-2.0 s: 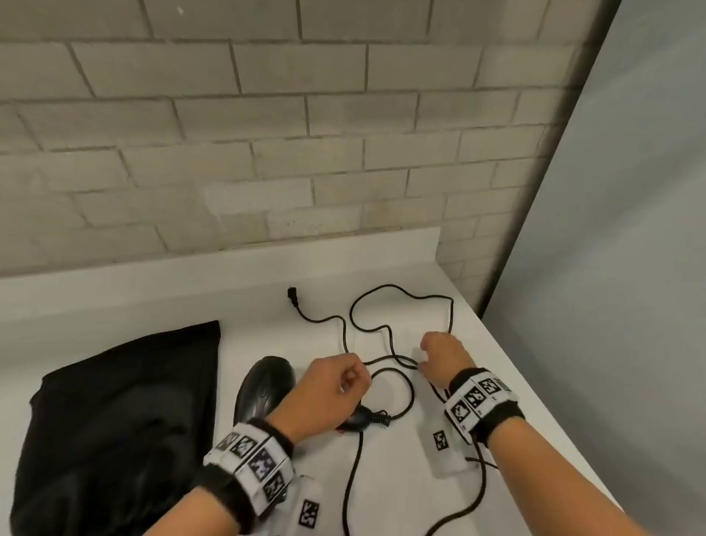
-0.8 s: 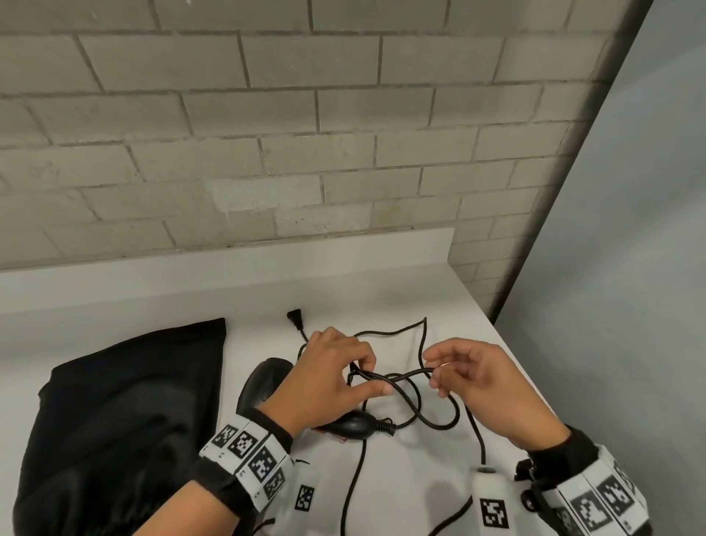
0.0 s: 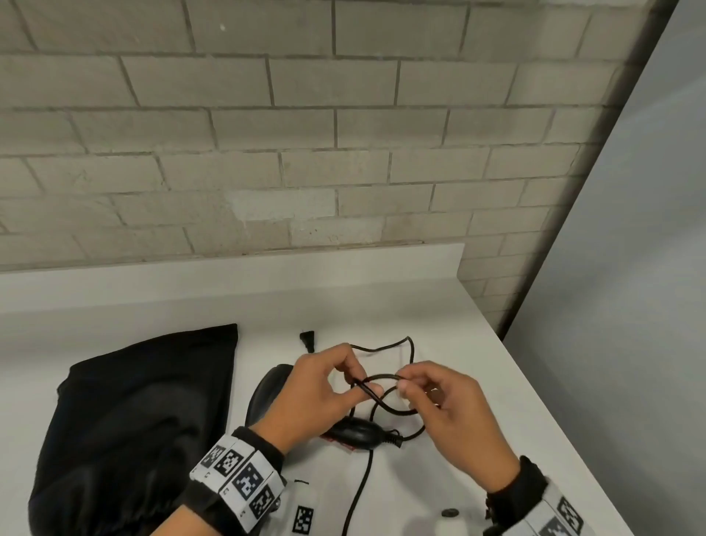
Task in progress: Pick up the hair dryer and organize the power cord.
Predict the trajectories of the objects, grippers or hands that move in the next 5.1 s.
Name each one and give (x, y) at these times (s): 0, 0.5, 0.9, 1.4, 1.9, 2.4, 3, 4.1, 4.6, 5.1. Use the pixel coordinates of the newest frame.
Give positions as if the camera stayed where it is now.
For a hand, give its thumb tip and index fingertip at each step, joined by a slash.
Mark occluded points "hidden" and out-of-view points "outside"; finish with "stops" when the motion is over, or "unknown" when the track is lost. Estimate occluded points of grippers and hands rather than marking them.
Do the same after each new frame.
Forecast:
black hair dryer: (271, 392) (271, 392) (271, 392) (271, 392) (271, 392) (271, 392) (271, 392) (271, 392) (300, 417) (236, 476)
black power cord: (386, 389) (395, 388) (408, 352) (393, 383) (390, 386) (397, 393) (422, 391) (438, 452) (411, 426) (339, 393)
left hand: (381, 389)/(362, 385) (374, 431)/(360, 433) (258, 321)/(268, 340) (227, 303)/(215, 331) (233, 300)/(212, 331) (236, 308)/(222, 333) (341, 266)/(340, 282) (325, 394)/(339, 381) (336, 432)/(344, 413) (282, 444)/(279, 417)
right hand: (403, 382)/(395, 380) (453, 322)/(445, 318) (514, 322)/(512, 319) (488, 378)/(503, 349) (359, 437)/(354, 443) (533, 301)/(512, 317) (374, 494)/(366, 507) (523, 467)/(540, 488) (398, 445)/(416, 400) (337, 438)/(342, 408)

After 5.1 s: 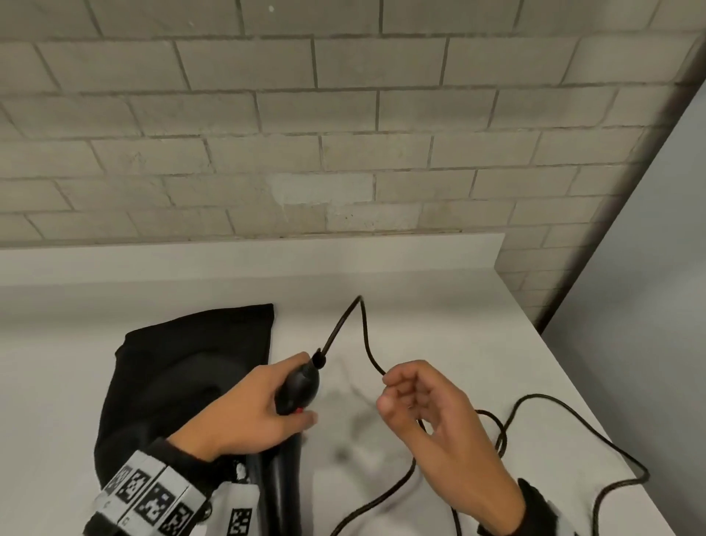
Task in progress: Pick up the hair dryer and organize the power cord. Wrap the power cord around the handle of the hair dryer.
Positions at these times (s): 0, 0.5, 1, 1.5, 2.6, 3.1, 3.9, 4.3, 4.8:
black hair dryer: (287, 437) (248, 462) (212, 465) (206, 449) (59, 490) (157, 478) (208, 467) (188, 483) (177, 505)
black power cord: (381, 370) (351, 307) (308, 301) (339, 369) (332, 319) (328, 307) (326, 317) (327, 319) (335, 326)
left hand: (320, 418)/(318, 391) (311, 438)/(310, 403) (240, 263)/(259, 296) (231, 263)/(269, 270) (292, 298)/(316, 345) (302, 312)/(308, 352) (259, 294)/(277, 314) (293, 306)/(318, 335) (330, 322)/(348, 357)
right hand: (380, 412)/(382, 386) (360, 332)/(345, 340) (326, 322)/(322, 317) (386, 443)/(384, 429) (340, 293)/(332, 294) (344, 290)/(348, 325) (379, 461)/(370, 453) (371, 452)/(385, 482) (345, 370)/(342, 390)

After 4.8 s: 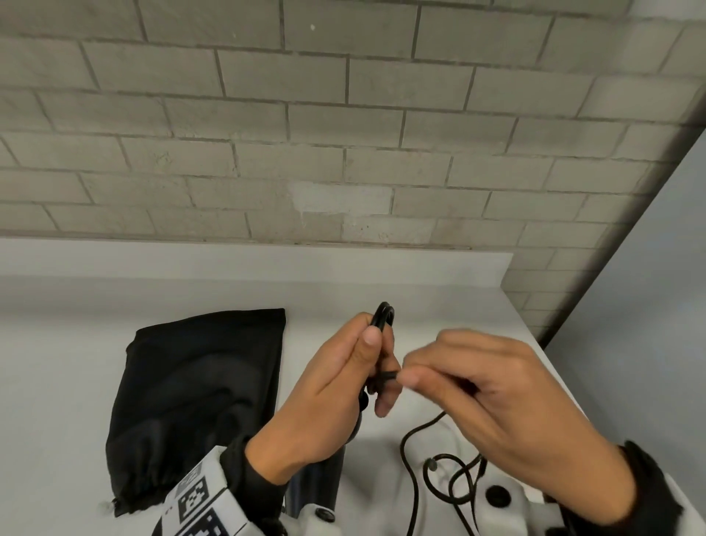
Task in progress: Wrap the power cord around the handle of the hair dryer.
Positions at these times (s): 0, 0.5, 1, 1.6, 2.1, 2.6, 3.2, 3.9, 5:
black hair dryer: (321, 477) (317, 472) (316, 471) (319, 475) (319, 475) (322, 479) (323, 477) (318, 499) (313, 466)
black power cord: (383, 332) (392, 332) (402, 348) (403, 350) (404, 353) (417, 349) (412, 353) (395, 353) (330, 315)
left hand: (375, 328)/(387, 362) (372, 329)/(389, 366) (373, 332)/(385, 374) (379, 333)/(395, 370) (379, 334)/(389, 376) (396, 344)/(399, 385) (390, 337)/(386, 381) (378, 368)/(381, 393) (294, 334)/(313, 340)
right hand: (401, 373)/(391, 392) (402, 329)/(397, 308) (421, 341)/(397, 334) (416, 344)/(403, 321) (419, 358)/(406, 332) (449, 334)/(420, 331) (428, 348)/(410, 307) (414, 355)/(403, 350) (411, 413)/(400, 391)

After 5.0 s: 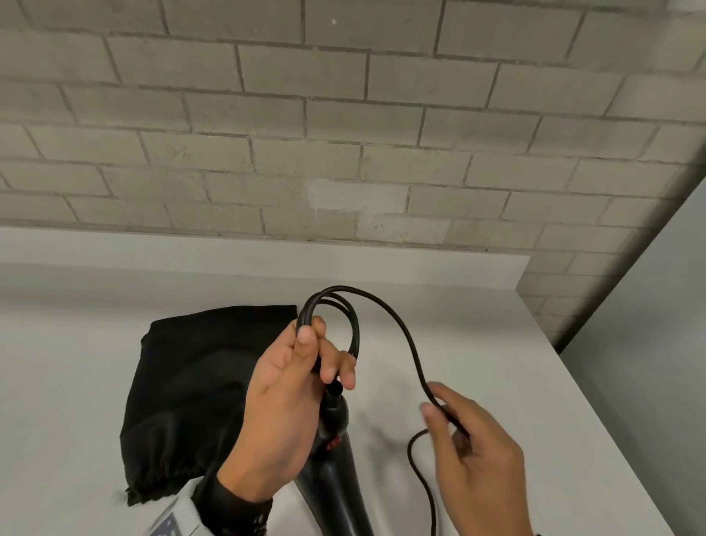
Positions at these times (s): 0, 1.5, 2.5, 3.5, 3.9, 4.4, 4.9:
black hair dryer: (329, 470) (323, 474) (328, 472) (336, 482) (341, 487) (337, 479) (341, 485)
black power cord: (347, 315) (376, 353) (391, 368) (384, 366) (381, 380) (389, 376) (407, 382)
left hand: (312, 334)/(330, 341) (375, 370)/(381, 388) (379, 375)/(388, 398) (375, 368)/(387, 391) (387, 389)/(410, 405) (379, 380)/(393, 399) (384, 380)/(396, 408)
right hand: (427, 418)/(416, 395) (415, 347)/(401, 314) (409, 357)/(360, 332) (392, 404)/(394, 323) (400, 395)/(387, 336) (422, 386)/(392, 346) (414, 369)/(397, 361)

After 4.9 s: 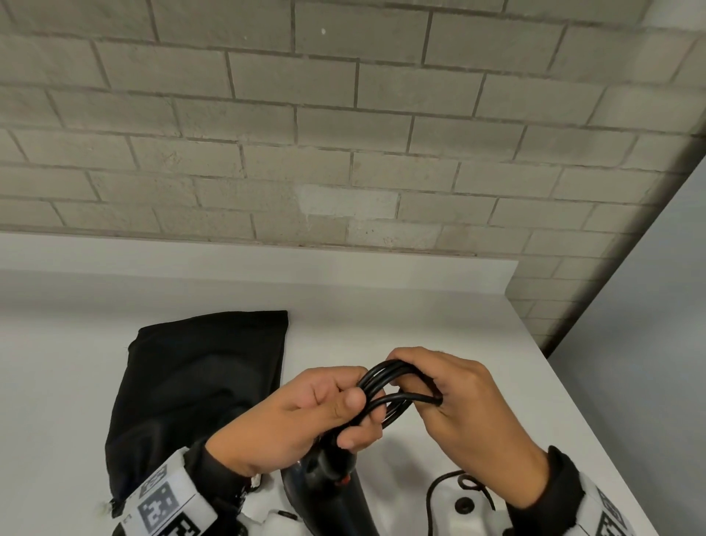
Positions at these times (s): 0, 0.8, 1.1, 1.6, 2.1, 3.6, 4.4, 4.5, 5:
black hair dryer: (328, 492) (324, 492) (321, 495) (328, 484) (345, 512) (347, 501) stops
black power cord: (394, 387) (385, 394) (381, 415) (388, 389) (392, 388) (392, 370) (390, 359) (390, 359) (384, 355)
left hand: (371, 385)/(383, 414) (371, 412)/(380, 419) (372, 428)/(381, 438) (384, 391)/(384, 398) (375, 385)/(379, 372) (370, 358)/(391, 354) (376, 350)/(390, 336) (374, 348)/(385, 334) (373, 358)/(382, 344)
right hand: (402, 374)/(384, 366) (396, 390)/(378, 391) (396, 430)/(378, 392) (413, 395)/(407, 399) (410, 379)/(402, 393) (396, 367)/(397, 343) (394, 358)/(388, 345) (397, 365)/(393, 349) (389, 368)/(382, 343)

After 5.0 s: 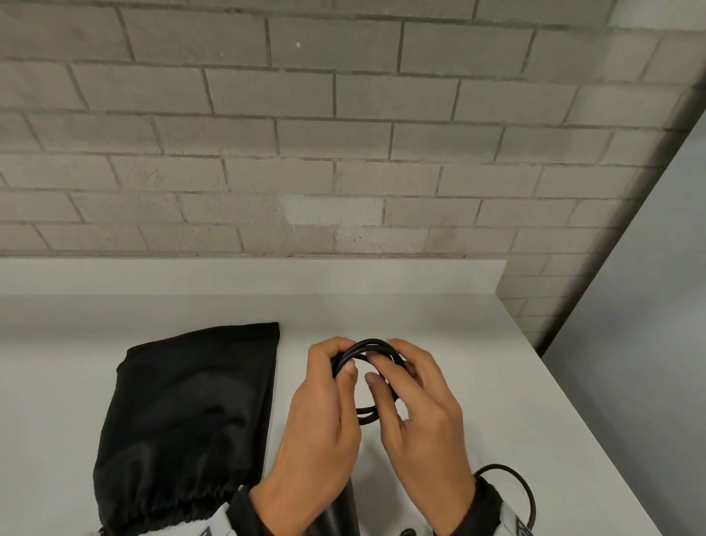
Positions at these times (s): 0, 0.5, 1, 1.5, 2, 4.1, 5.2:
black hair dryer: (339, 517) (331, 516) (339, 511) (345, 507) (341, 501) hidden hidden
left hand: (356, 369)/(366, 354) (354, 371)/(358, 347) (356, 359)/(357, 333) (356, 349)/(359, 335) (332, 339)/(344, 319) unknown
right hand: (375, 377)/(367, 353) (370, 381)/(362, 356) (385, 366)/(380, 404) (392, 382)/(377, 388) (364, 475)/(376, 437) unknown

